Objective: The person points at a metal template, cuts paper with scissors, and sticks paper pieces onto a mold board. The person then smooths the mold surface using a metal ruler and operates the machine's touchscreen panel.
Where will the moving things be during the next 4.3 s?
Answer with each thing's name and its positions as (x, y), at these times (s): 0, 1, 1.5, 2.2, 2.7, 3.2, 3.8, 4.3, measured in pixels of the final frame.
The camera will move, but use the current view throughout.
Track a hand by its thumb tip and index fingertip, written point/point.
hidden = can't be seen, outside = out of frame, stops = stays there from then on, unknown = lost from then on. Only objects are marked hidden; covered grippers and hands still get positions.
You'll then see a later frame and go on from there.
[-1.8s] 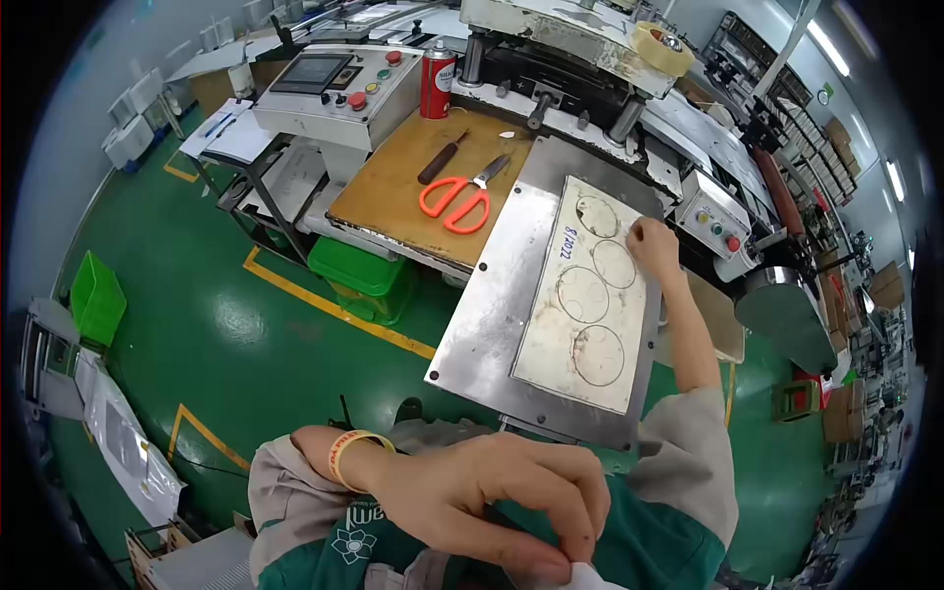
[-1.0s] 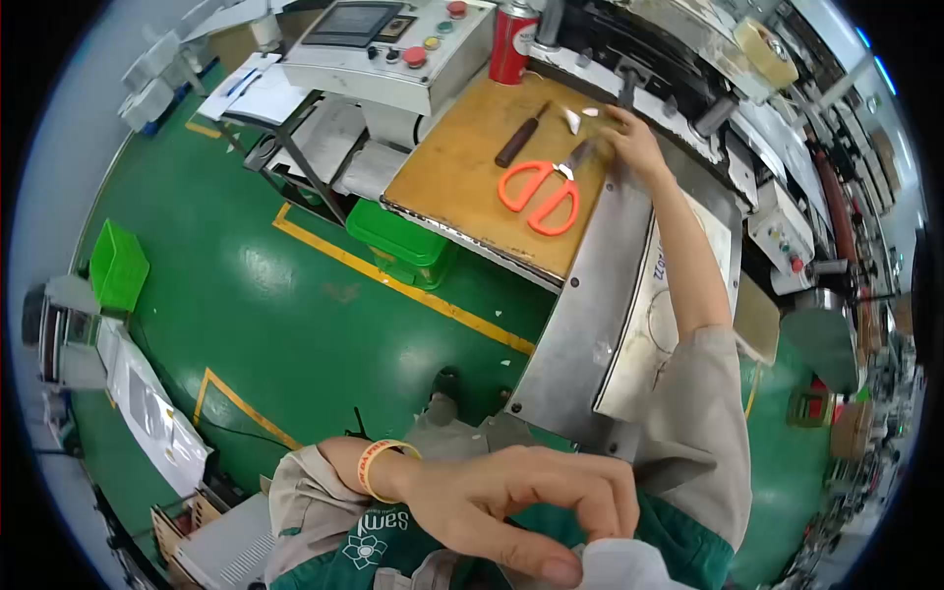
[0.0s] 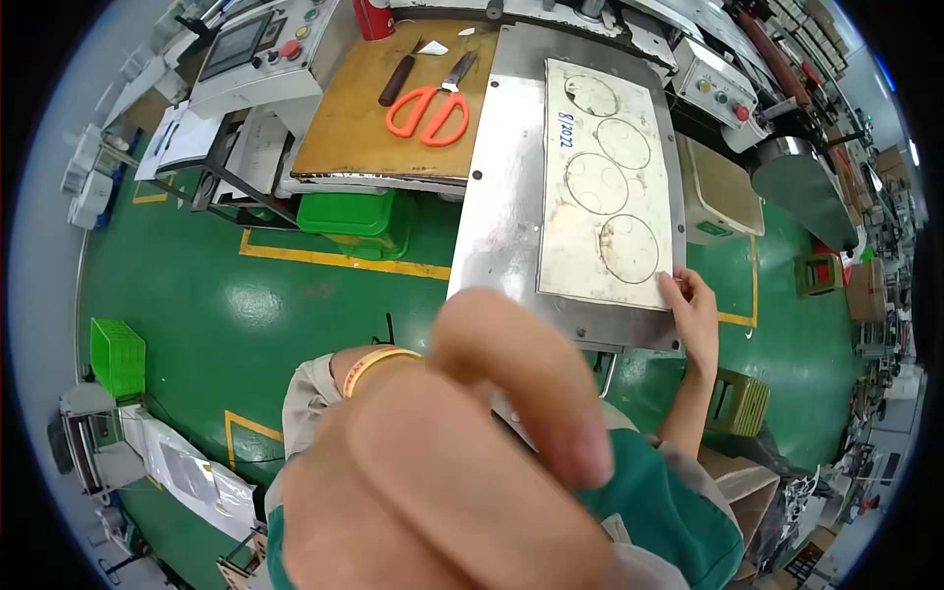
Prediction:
white rectangular mold board: (608, 180) (619, 109) (576, 156) (592, 151) (589, 155) (590, 151) (587, 145) (587, 145)
right hand: (664, 277)/(668, 277) (675, 217)/(691, 195) (511, 259)/(513, 225) (648, 204)/(652, 193) (647, 212)/(653, 194) (648, 214)/(653, 193) (602, 164)/(606, 123) (541, 119)/(525, 96)

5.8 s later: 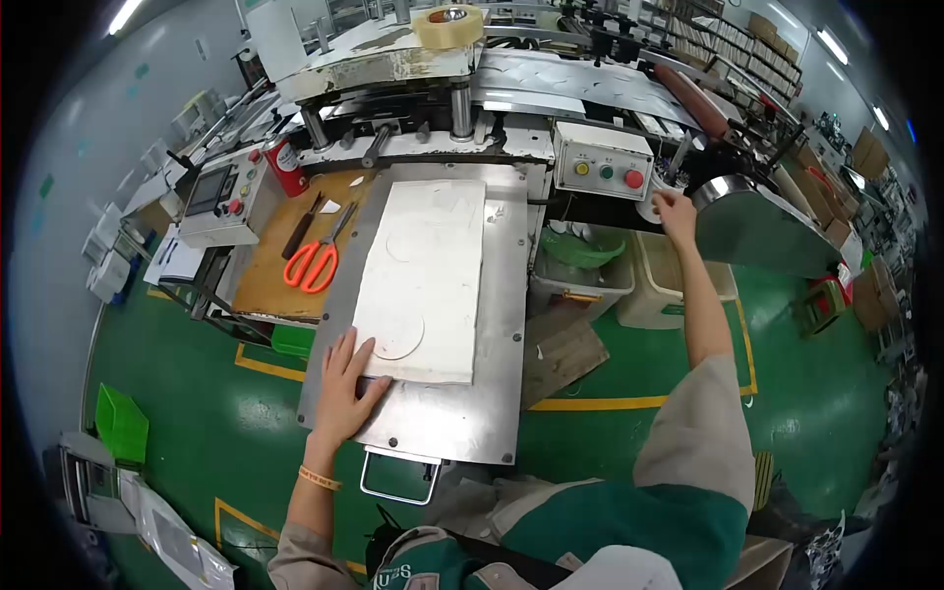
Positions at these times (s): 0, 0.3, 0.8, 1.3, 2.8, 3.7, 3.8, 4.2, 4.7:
metal ruler: hidden (680, 155) (689, 137) (526, 314) (524, 346) (426, 336) stops
left hand: (386, 383)/(370, 341) (382, 375)/(365, 336) (415, 317)/(356, 306) (447, 352)/(375, 301) (378, 350)/(338, 314) (227, 211)/(228, 207) (224, 211)/(227, 204) (209, 236)/(205, 227) (207, 244)/(207, 240)
right hand: (654, 197)/(654, 194) (679, 166)/(692, 161) (678, 157)/(664, 145) (551, 318)/(533, 301) (544, 367)/(535, 345) (426, 359)/(435, 334) stops

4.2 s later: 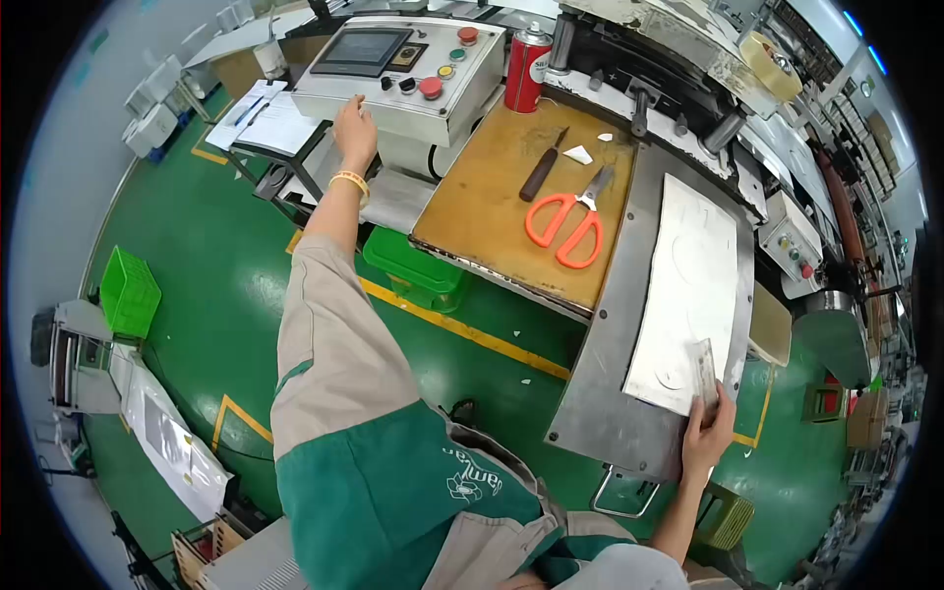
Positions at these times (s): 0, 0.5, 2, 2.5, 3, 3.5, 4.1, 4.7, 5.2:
white rectangular mold board: (690, 288) (690, 288) (690, 288) (680, 311) (678, 316) (676, 315) (674, 313) (668, 313) (664, 314)
metal ruler: (705, 381) (703, 380) (793, 381) (742, 403) stops
left hand: (368, 111)/(363, 97) (366, 123)/(364, 116) (724, 434)/(724, 392) (686, 422)/(679, 349) (685, 422)/(681, 350) unknown
right hand: (703, 400)/(720, 384) (701, 401)/(717, 385) (792, 400)/(789, 384) (746, 414)/(746, 394) (748, 414)/(749, 394) (745, 413)/(746, 393) stops

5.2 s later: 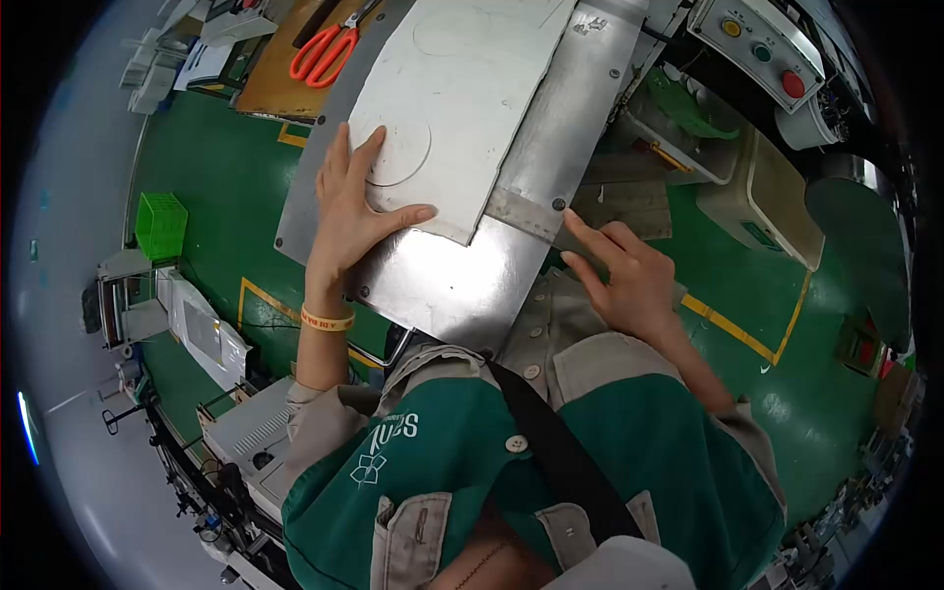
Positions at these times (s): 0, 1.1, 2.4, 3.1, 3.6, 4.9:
white rectangular mold board: (454, 106) (456, 91) (456, 91) (474, 90) (459, 69) (478, 67)
metal ruler: (563, 233) (565, 233) (677, 98) (624, 31) (625, 29) (639, 28)
left hand: (431, 217)/(378, 135) (476, 267)/(488, 215) (488, 132)/(478, 82) (499, 12)/outside outside (518, 7)/outside
right hand: (573, 256)/(569, 214) (572, 258)/(570, 214) (702, 133)/(705, 99) (643, 46)/(642, 29) (647, 47)/(643, 26) (653, 43)/(649, 25)

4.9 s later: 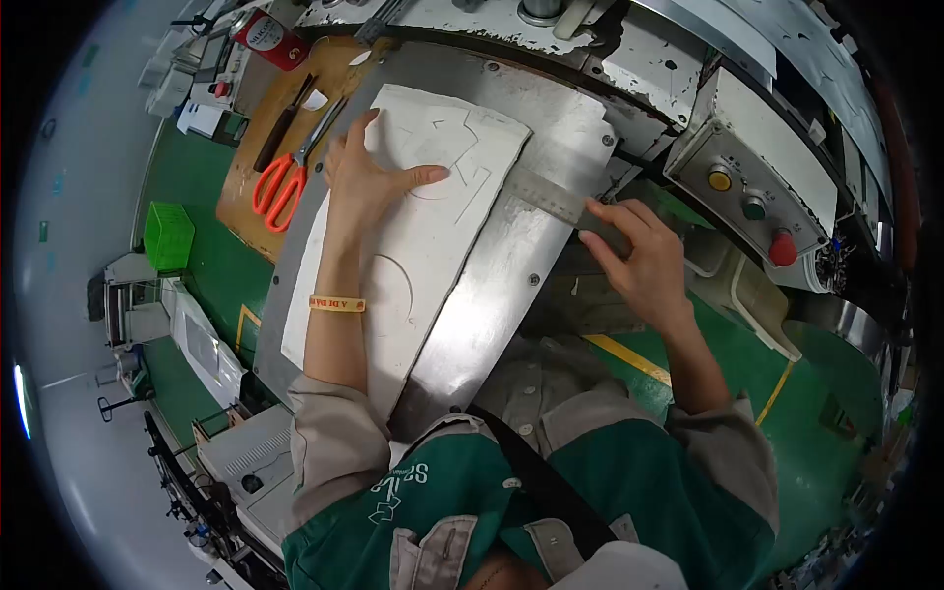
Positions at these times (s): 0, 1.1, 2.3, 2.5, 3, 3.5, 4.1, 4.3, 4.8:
left hand: (442, 178)/(375, 113) (444, 175)/(379, 121) (447, 181)/(386, 118) (452, 181)/(393, 121) (454, 175)/(466, 143) (470, 133)/(479, 91) (482, 148)/(492, 111) stops

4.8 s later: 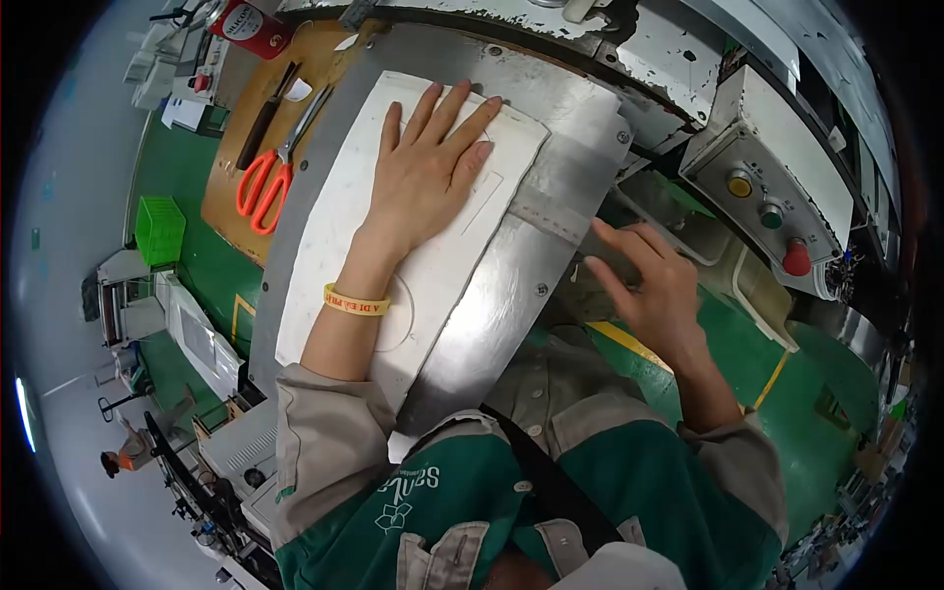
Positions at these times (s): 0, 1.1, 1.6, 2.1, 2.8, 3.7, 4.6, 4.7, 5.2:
white rectangular mold board: (413, 239) hidden (412, 240) (418, 238) (408, 243) (359, 342) stops
metal ruler: (581, 233) (578, 244) (577, 243) (577, 243) (578, 245) (442, 465) (445, 456) stops
right hand: (599, 262)/(604, 228) (598, 273)/(602, 240) (599, 273)/(603, 241) (599, 272)/(604, 239) (597, 273)/(602, 242) (464, 484)/(463, 469) (464, 474)/(464, 457) stops

